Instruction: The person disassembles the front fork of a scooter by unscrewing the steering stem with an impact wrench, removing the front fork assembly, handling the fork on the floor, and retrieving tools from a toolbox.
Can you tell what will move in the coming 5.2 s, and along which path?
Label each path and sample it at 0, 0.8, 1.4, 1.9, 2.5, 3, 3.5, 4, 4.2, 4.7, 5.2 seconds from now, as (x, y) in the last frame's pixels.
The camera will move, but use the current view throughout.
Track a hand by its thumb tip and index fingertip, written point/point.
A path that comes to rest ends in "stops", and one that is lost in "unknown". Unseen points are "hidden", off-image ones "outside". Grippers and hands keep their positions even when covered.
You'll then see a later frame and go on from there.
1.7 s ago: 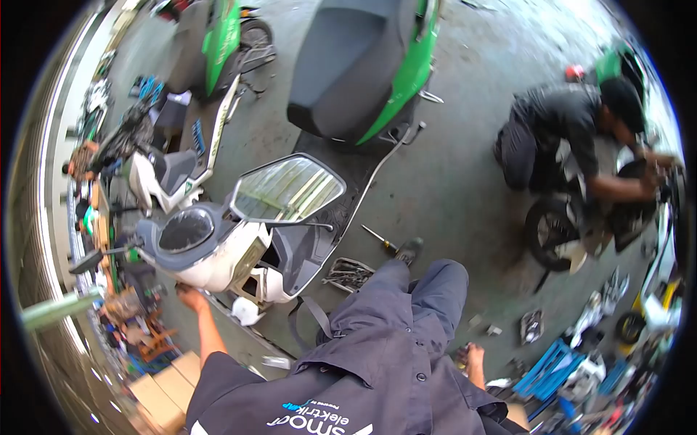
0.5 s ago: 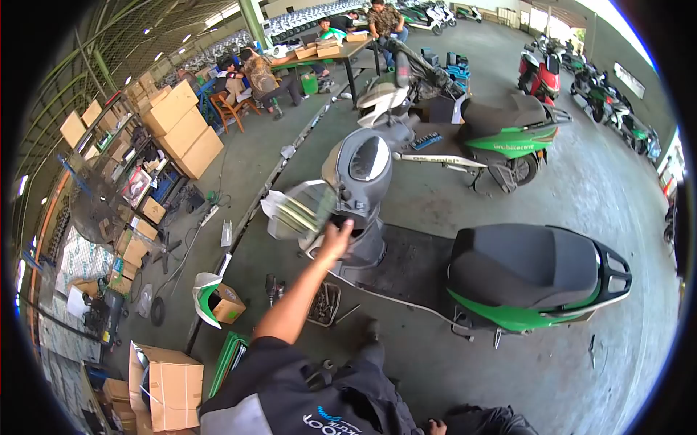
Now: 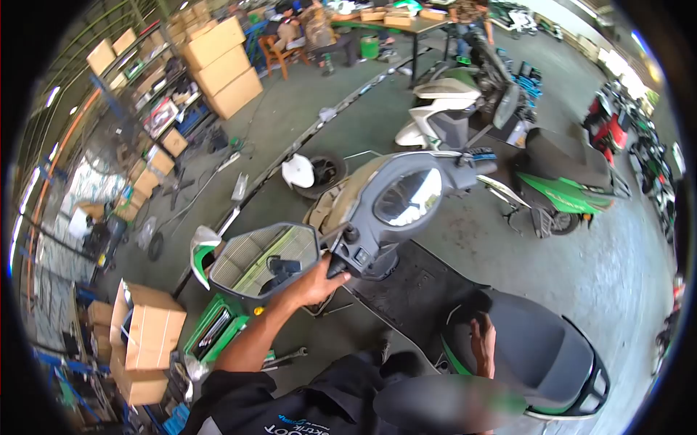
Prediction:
scooter handlebar assembly with mirrors: (394, 201) (386, 202) (384, 195) (383, 200) (384, 191) (388, 189) (388, 188) (383, 189) (384, 192) (385, 192) (398, 177)
left hand: (350, 277)/(335, 259) (360, 282)/(351, 280) (358, 267)/(345, 276) (363, 272)/(349, 284) (356, 268)/(344, 285) (357, 291)/(343, 299) (356, 291)/(342, 300) (353, 275)/(342, 289) (355, 283)/(343, 291) (353, 287)/(341, 294) (367, 249)/(340, 254)
right hand: (476, 319)/(477, 313) (470, 165)/(456, 141) (445, 160)/(425, 140) (445, 159)/(426, 144) (447, 163)/(431, 144) (448, 157)/(433, 145) (449, 157)/(434, 146) (447, 158)/(431, 144) (450, 159)/(433, 146) (449, 158)/(433, 146) (464, 144)/(443, 130)

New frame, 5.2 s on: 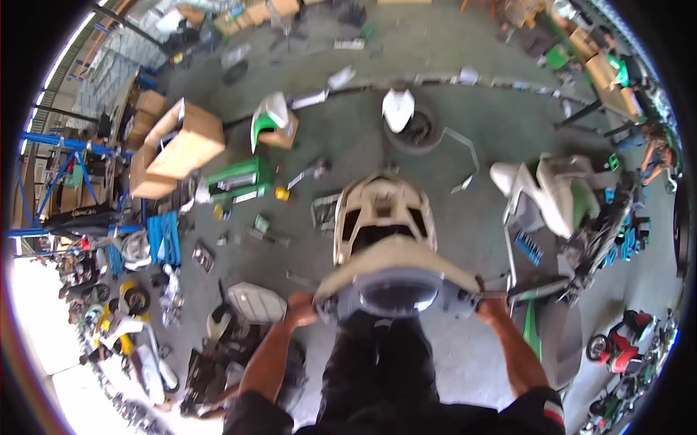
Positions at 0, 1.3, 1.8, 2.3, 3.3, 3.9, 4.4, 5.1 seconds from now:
scooter handlebar assembly with mirrors: (396, 281) (383, 198) (376, 203) (366, 206) (354, 217) (355, 216) (355, 217) (347, 200)
left hand: (330, 305)/(319, 287) (308, 199)/(300, 190) (303, 198)/(298, 185) (289, 204)/(287, 191) (291, 203)/(289, 192) (286, 202)/(287, 190) (296, 216)/(294, 205) (291, 216)/(283, 208)
right hand: (477, 292)/(479, 269) (461, 190)/(459, 178) (453, 182)/(457, 169) (441, 179)/(445, 163) (388, 229)/(383, 232) (385, 225)/(382, 229) (380, 221)/(380, 232) (385, 212)/(385, 214)

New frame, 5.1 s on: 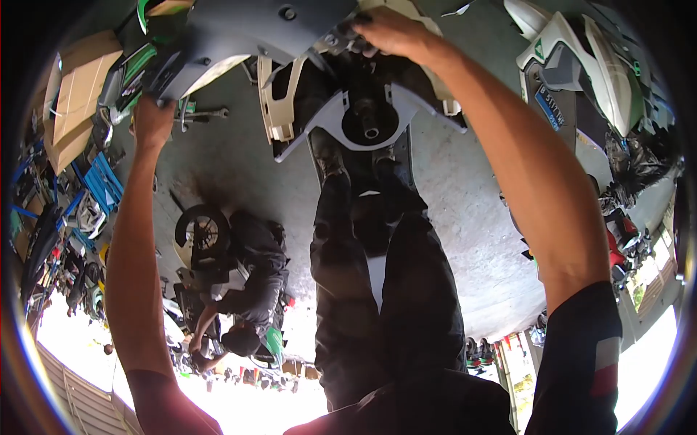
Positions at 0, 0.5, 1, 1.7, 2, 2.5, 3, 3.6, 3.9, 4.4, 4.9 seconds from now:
scooter handlebar assembly with mirrors: (267, 24) (256, 28) (287, 37) (287, 26) (257, 24) outside outside (251, 11) outside stops
left hand: (170, 97)/(155, 90) (167, 92)/(157, 84) (171, 92)/(155, 81) (168, 96)/(151, 83) (170, 94)/(157, 85) (166, 98)/(153, 85) (166, 94)/(163, 76) (146, 128)/(150, 113) (165, 164)/(168, 162) (188, 239)/(193, 240) (236, 257)/(235, 254)
right hand: (352, 27)/(353, 31) (476, 125)/(478, 104) (436, 136)/(464, 99) (435, 138)/(463, 99) (432, 140)/(466, 100) (436, 139)/(466, 103) (424, 193)/(456, 191) (333, 278)/(343, 275) (312, 263)/(318, 254) (293, 238)/(303, 227) (320, 230)/(324, 218)

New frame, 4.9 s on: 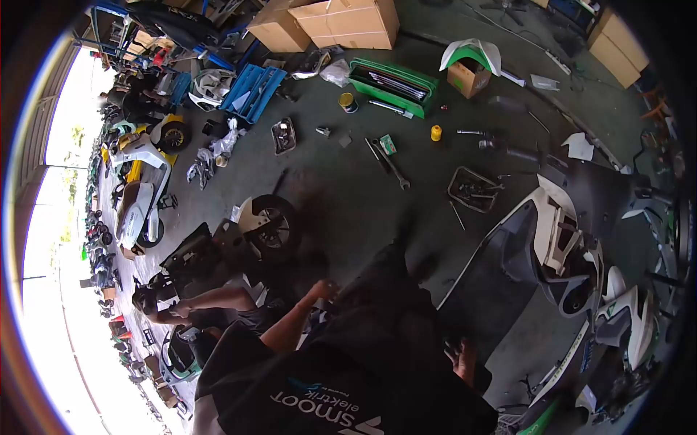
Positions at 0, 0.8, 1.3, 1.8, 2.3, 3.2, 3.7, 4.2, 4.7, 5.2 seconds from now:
left hand: (337, 292)/(335, 288) (305, 301)/(306, 304) (279, 284)/(280, 290) (292, 246)/(292, 254) (341, 191)/(337, 201) (337, 190)/(334, 201) (331, 223)/(333, 234) (310, 246)/(317, 255) (272, 164)/(278, 168) (269, 108)/(273, 111)
right hand: (462, 341)/(462, 336) (456, 313)/(455, 312) (425, 320)/(424, 321) (437, 246)/(436, 250) (458, 132)/(459, 138) (460, 177)/(457, 181) (432, 151)/(433, 155) (403, 140)/(406, 144) (367, 111)/(374, 112) (286, 88)/(292, 89)

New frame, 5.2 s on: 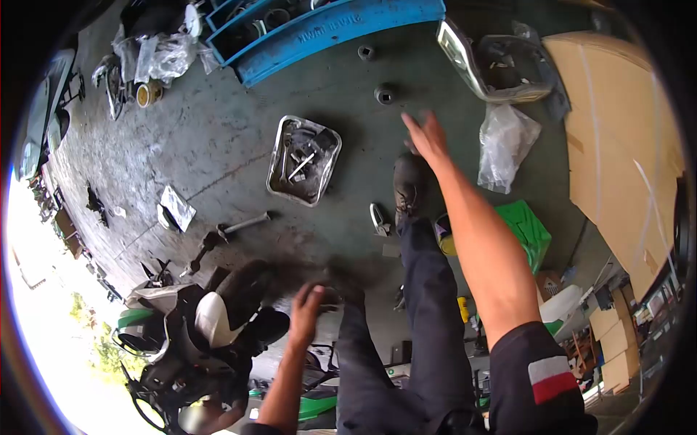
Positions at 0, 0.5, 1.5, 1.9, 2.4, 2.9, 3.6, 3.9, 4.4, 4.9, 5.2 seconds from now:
cordless impact wrench: (479, 335) (479, 335) (479, 335) (479, 335) (479, 335) (479, 335) (479, 335) (480, 336) (440, 359) (387, 354) (368, 369)
long dark metal socket: (367, 51) (367, 51) (346, 331) outside outside (422, 370) (426, 330) (426, 330) (426, 330) (423, 335) (421, 338)
long dark metal socket: (384, 95) (441, 164) (331, 380) (322, 383) (331, 387) (371, 356) (410, 326) stops
left hand: (321, 288)/(328, 284) (389, 80)/(363, 58) (331, 346)/(315, 326) outside outside (419, 373)/(427, 367) (448, 343)/(454, 337) (475, 348)/(485, 340) (437, 372)/(445, 366) (417, 342)/(427, 337) (423, 341)/(421, 339)
right hand: (404, 117)/(415, 123) (450, 174)/(447, 172) (332, 389)/(326, 384) (322, 390)/(315, 385) (332, 395)/(325, 387) (373, 365)/(366, 356) (397, 331)/(394, 325) (397, 335)/(393, 329) (410, 368)/(407, 367) (387, 365)/(380, 363) (371, 379)/(367, 375)

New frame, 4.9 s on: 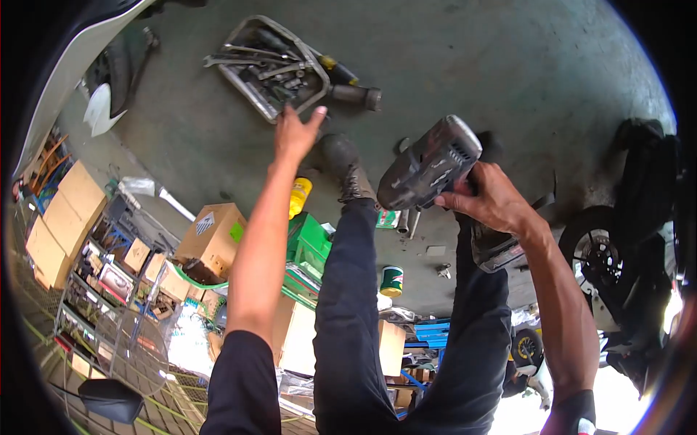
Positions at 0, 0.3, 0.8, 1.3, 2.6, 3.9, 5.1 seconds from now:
cordless impact wrench: (441, 174) (515, 236) (578, 413) hidden hidden hidden hidden
long dark metal socket: (323, 137) (328, 143) outside hidden hidden hidden hidden
left hand: (322, 113)/(296, 110) (315, 138)/(331, 154) outside unknown
right hand: (444, 205)/(470, 194) (515, 268)/(529, 252) outside unknown

